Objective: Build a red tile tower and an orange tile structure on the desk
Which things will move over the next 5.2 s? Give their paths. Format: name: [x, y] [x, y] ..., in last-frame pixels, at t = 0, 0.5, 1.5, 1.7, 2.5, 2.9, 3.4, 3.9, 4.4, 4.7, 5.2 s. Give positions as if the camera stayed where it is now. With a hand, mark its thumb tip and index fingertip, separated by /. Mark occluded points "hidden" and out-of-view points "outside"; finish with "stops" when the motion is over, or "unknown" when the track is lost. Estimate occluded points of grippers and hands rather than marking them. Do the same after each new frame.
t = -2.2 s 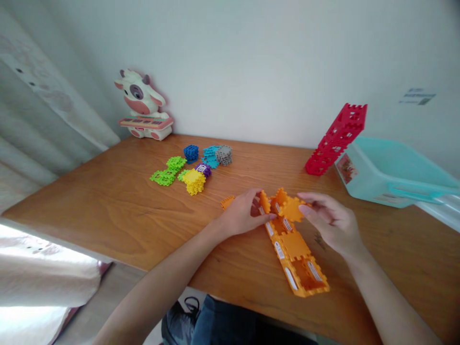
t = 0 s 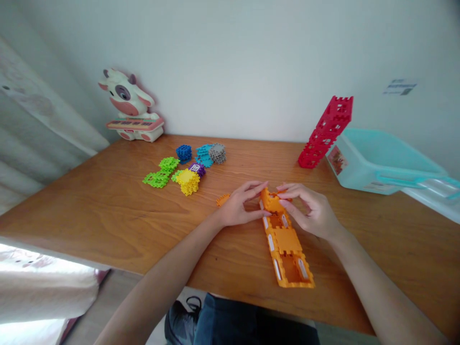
flat orange square tile: [274, 203] [290, 192] [277, 203] [276, 204] [276, 205] [277, 205] [278, 204] [278, 204] [276, 207] [276, 206] [275, 202]
right hand: [283, 202]/[281, 200] [297, 194]/[296, 181] [286, 203]/[278, 198] [285, 203]/[277, 199] [285, 203]/[279, 199] [285, 202]/[280, 198] [286, 204]/[286, 200] [287, 208]/[290, 204] [285, 207]/[290, 207] [285, 205]/[292, 208] [284, 201]/[279, 200]

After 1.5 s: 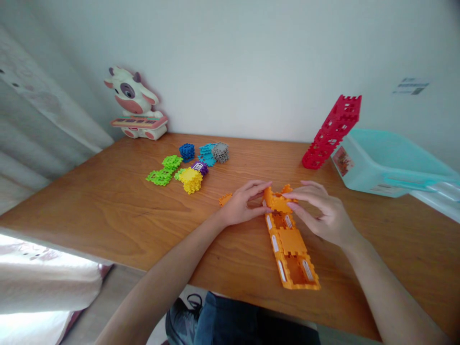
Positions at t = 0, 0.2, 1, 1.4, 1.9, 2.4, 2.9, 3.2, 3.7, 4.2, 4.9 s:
orange tile structure with white windows: [290, 240] [291, 240] [293, 239] [294, 240] [293, 239] [293, 239] [294, 239] [294, 239] [294, 238] [294, 238] [280, 239]
left hand: [270, 212]/[275, 183] [271, 217]/[276, 183] [273, 214]/[275, 184] [273, 214]/[276, 184] [274, 215]/[277, 183] [273, 215]/[277, 183] [273, 216]/[277, 184] [274, 215]/[277, 184] [278, 210]/[275, 187] [276, 207]/[274, 186] [276, 210]/[277, 196]
right hand: [290, 203]/[282, 198] [289, 203]/[281, 199] [288, 204]/[283, 199] [289, 202]/[284, 198] [290, 205]/[290, 200] [291, 209]/[294, 204] [289, 207]/[294, 207] [289, 205]/[296, 208] [288, 201]/[282, 200] [294, 206]/[296, 180] [288, 211]/[284, 186]

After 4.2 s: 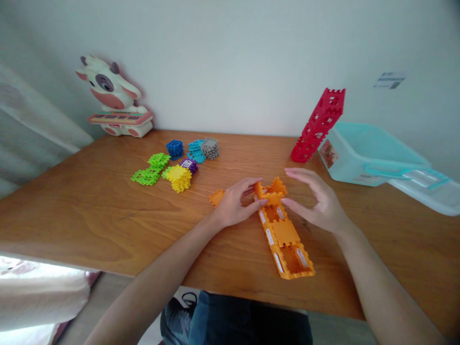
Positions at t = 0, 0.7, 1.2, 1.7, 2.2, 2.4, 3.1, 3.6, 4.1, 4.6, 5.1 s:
orange tile structure with white windows: [284, 231] [271, 233] [269, 233] [269, 234] [270, 232] [269, 232] [247, 222] [250, 216] [251, 216] [247, 215] [262, 239]
flat orange square tile: [273, 197] [266, 197] [266, 197] [266, 197] [266, 197] [265, 197] [262, 199] [260, 196] [259, 197] [259, 196] [262, 204]
left hand: [266, 201]/[264, 180] [266, 204]/[267, 190] [266, 202]/[266, 194] [266, 203]/[267, 195] [266, 201]/[266, 194] [265, 201]/[266, 194] [261, 212]/[260, 187] [264, 210]/[265, 190] [265, 210]/[263, 191] [257, 206]/[258, 192] [258, 213]/[254, 185]
right hand: [284, 200]/[285, 174] [278, 204]/[273, 180] [276, 208]/[272, 179] [278, 206]/[278, 182] [277, 206]/[273, 179] [277, 210]/[272, 181] [276, 209]/[280, 206] [271, 212]/[270, 208] [271, 210]/[269, 208] [270, 208]/[270, 203] [267, 211]/[267, 187]

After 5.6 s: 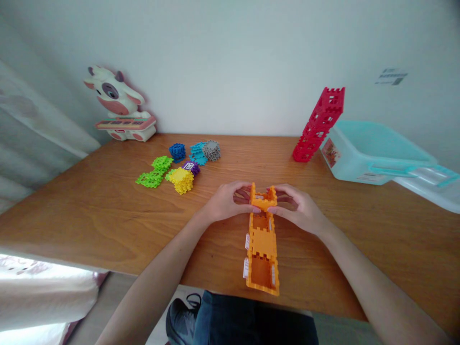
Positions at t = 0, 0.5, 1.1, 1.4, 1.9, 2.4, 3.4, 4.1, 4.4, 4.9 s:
orange tile structure with white windows: [262, 241] [266, 242] [268, 240] [275, 234] [272, 205] [273, 192] [257, 183] [272, 185] [273, 186] [277, 185]
flat orange square tile: [264, 203] [265, 203] [265, 202] [265, 199] [259, 188] hidden hidden hidden hidden hidden
left hand: [258, 212]/[255, 189] [258, 210]/[260, 191] [258, 211]/[256, 189] [257, 210]/[252, 188] [255, 204]/[242, 182] [252, 204]/[246, 186] [228, 166]/[224, 168] [244, 189]/[239, 193] [240, 209]/[231, 198] [227, 195]/[219, 191]
right hand: [269, 208]/[267, 191] [269, 208]/[269, 188] [269, 209]/[267, 185] [271, 203]/[270, 180] [273, 217]/[270, 196] [281, 196]/[279, 185] [272, 201]/[275, 181] [290, 193]/[290, 173] [297, 185]/[292, 171] [273, 204]/[273, 185]

